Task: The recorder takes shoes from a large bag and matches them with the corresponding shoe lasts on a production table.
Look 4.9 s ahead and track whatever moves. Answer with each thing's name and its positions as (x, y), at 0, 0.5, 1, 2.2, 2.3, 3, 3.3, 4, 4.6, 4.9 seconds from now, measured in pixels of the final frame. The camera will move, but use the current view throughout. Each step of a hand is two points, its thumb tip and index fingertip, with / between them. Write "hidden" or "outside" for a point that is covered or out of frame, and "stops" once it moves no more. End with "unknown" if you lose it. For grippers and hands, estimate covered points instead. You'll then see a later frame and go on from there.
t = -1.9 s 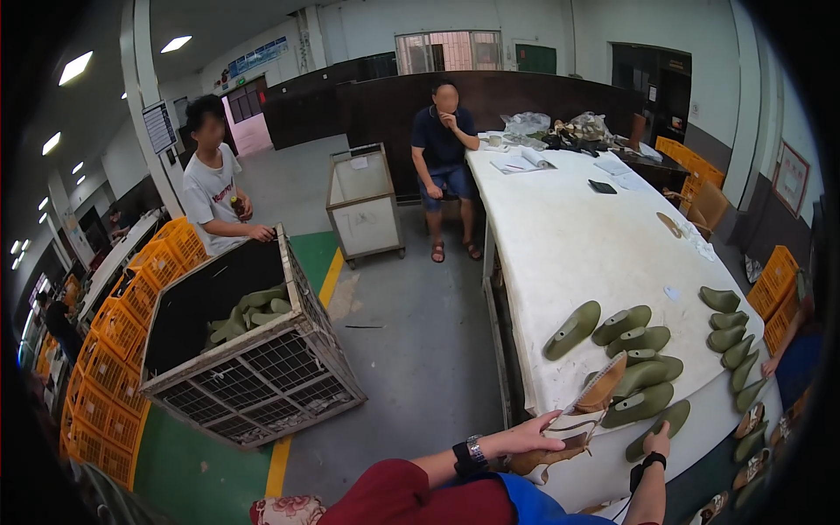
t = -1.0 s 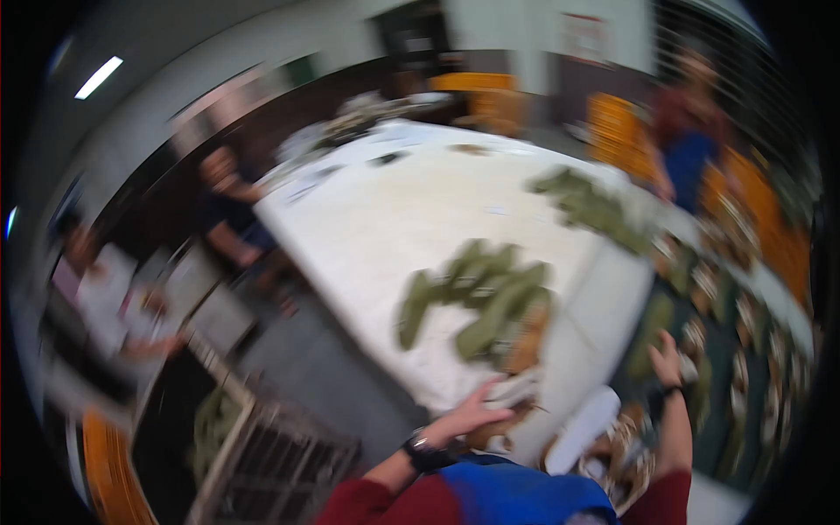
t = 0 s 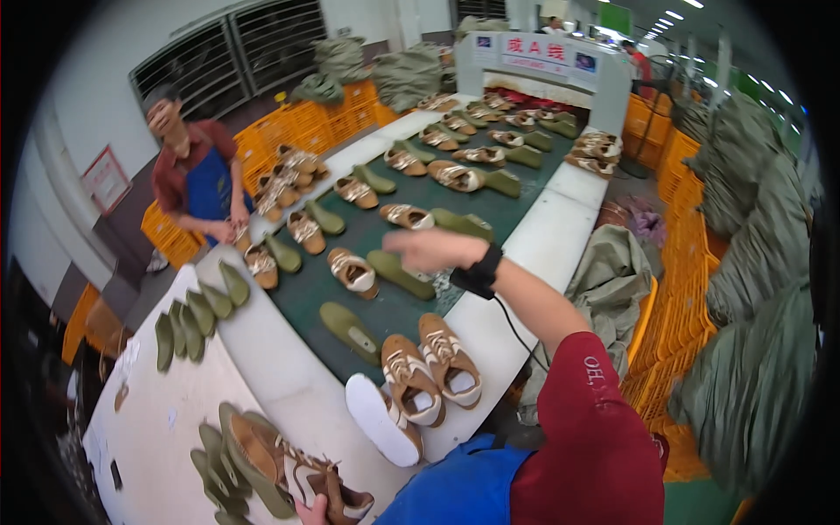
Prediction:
brown and white sneaker: (299, 472) (303, 488) (280, 438) (305, 307) stops
green shoe last: (350, 332) (348, 329) (359, 316) stops
green shoe last: (266, 433) (266, 433) (266, 433) (266, 433) (266, 433) (294, 423) (312, 397) (312, 399) (306, 389) (302, 390)
green shoe last: (258, 475) (258, 475) (258, 475) (252, 460) (254, 462) (272, 445) (280, 408) (282, 417) (294, 416) (293, 418)
left hand: (324, 500)/(306, 475) (320, 503)/(305, 489) (267, 451)/(278, 433) (276, 468)/(250, 477) (279, 468)/(253, 478) (272, 444)/(288, 438) (252, 437)/(232, 428) (245, 456)/(234, 467) (250, 497)/(223, 496) (230, 495)/(222, 500)
right hand: (414, 255)/(393, 240) (357, 342)/(351, 320) (318, 427)/(292, 408) (293, 440)/(287, 425) (293, 449)/(285, 430) (304, 450)/(296, 436) (301, 450)/(295, 426) (303, 451)/(301, 431) (305, 435)/(299, 409) (307, 436)/(300, 411)

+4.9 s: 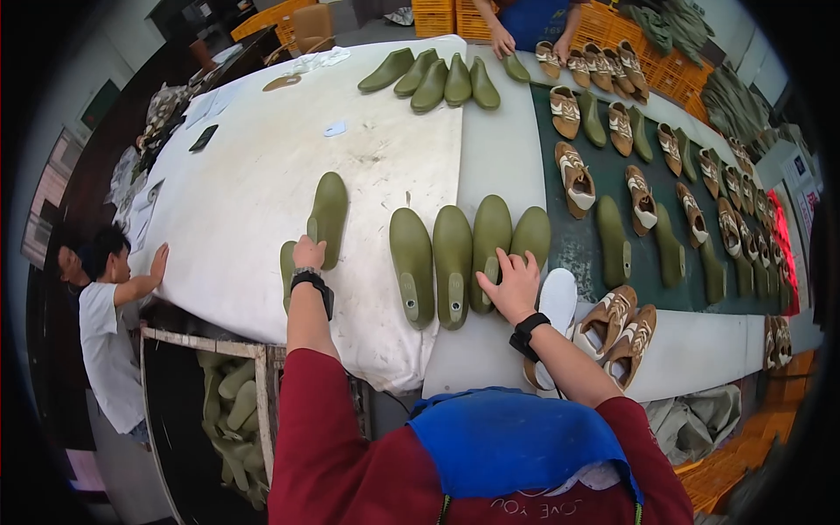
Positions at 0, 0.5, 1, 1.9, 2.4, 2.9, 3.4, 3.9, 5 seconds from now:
green shoe last: (530, 241) (532, 243) (555, 245) (545, 249) (540, 251) (536, 259) (569, 214) (562, 219) (577, 218)
green shoe last: (490, 249) (493, 248) (505, 236) (497, 238) stops
green shoe last: (327, 219) (384, 271) stops
green shoe last: (289, 272) (304, 277) (341, 272) hidden hidden (346, 276) (344, 274) (347, 273) (353, 290)
brown and white sneaker: (553, 322) (553, 322) (553, 322) (553, 322) (553, 322) (553, 322) (553, 322) (553, 322) (550, 292)
left hand: (325, 241)/(308, 238) (328, 293)/(305, 279) (363, 298)/(346, 284) (385, 286)/(363, 271) (384, 293)/(361, 274) (382, 293)/(360, 274) (381, 297)/(361, 277) (380, 294)/(359, 276) (536, 303)/(532, 273)

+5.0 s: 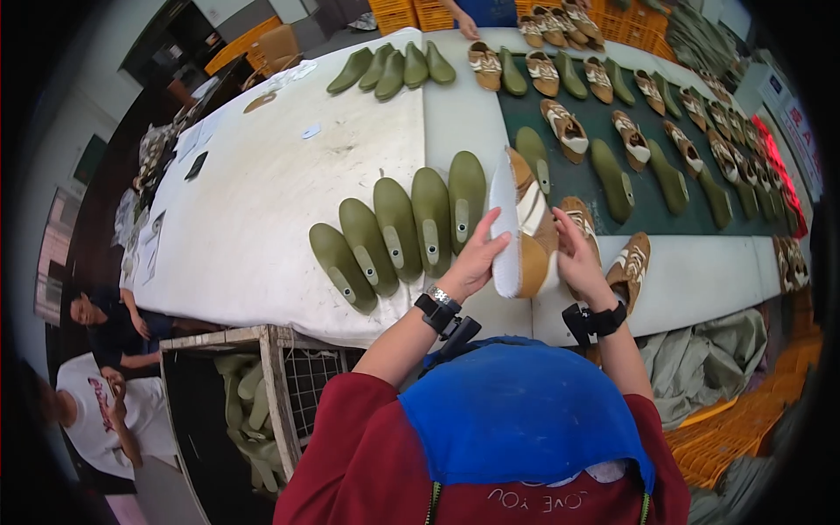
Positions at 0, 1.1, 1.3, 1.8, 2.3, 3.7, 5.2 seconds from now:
brown and white sneaker: (522, 226) (405, 306) (393, 308) (447, 258) (563, 248) (524, 130) (554, 136)
brown and white sneaker: (579, 234) (579, 234) (579, 234) (579, 234) (579, 234) (579, 234) (511, 224)
brown and white sneaker: (627, 276) (627, 276) (627, 276) (627, 276) (627, 276) (627, 276) (597, 242)
left hand: (511, 239)/(505, 216) (417, 319)/(412, 314) (413, 310)/(405, 307) (434, 264)/(422, 246) (552, 273)/(557, 268) (469, 244)/(448, 225) (513, 320)/(518, 315)
right hand: (553, 252)/(557, 213) (439, 303)/(413, 299) (420, 304)/(405, 302) (485, 283)/(479, 285) (572, 272)/(576, 252) (548, 163)/(540, 145) (604, 325)/(605, 306)

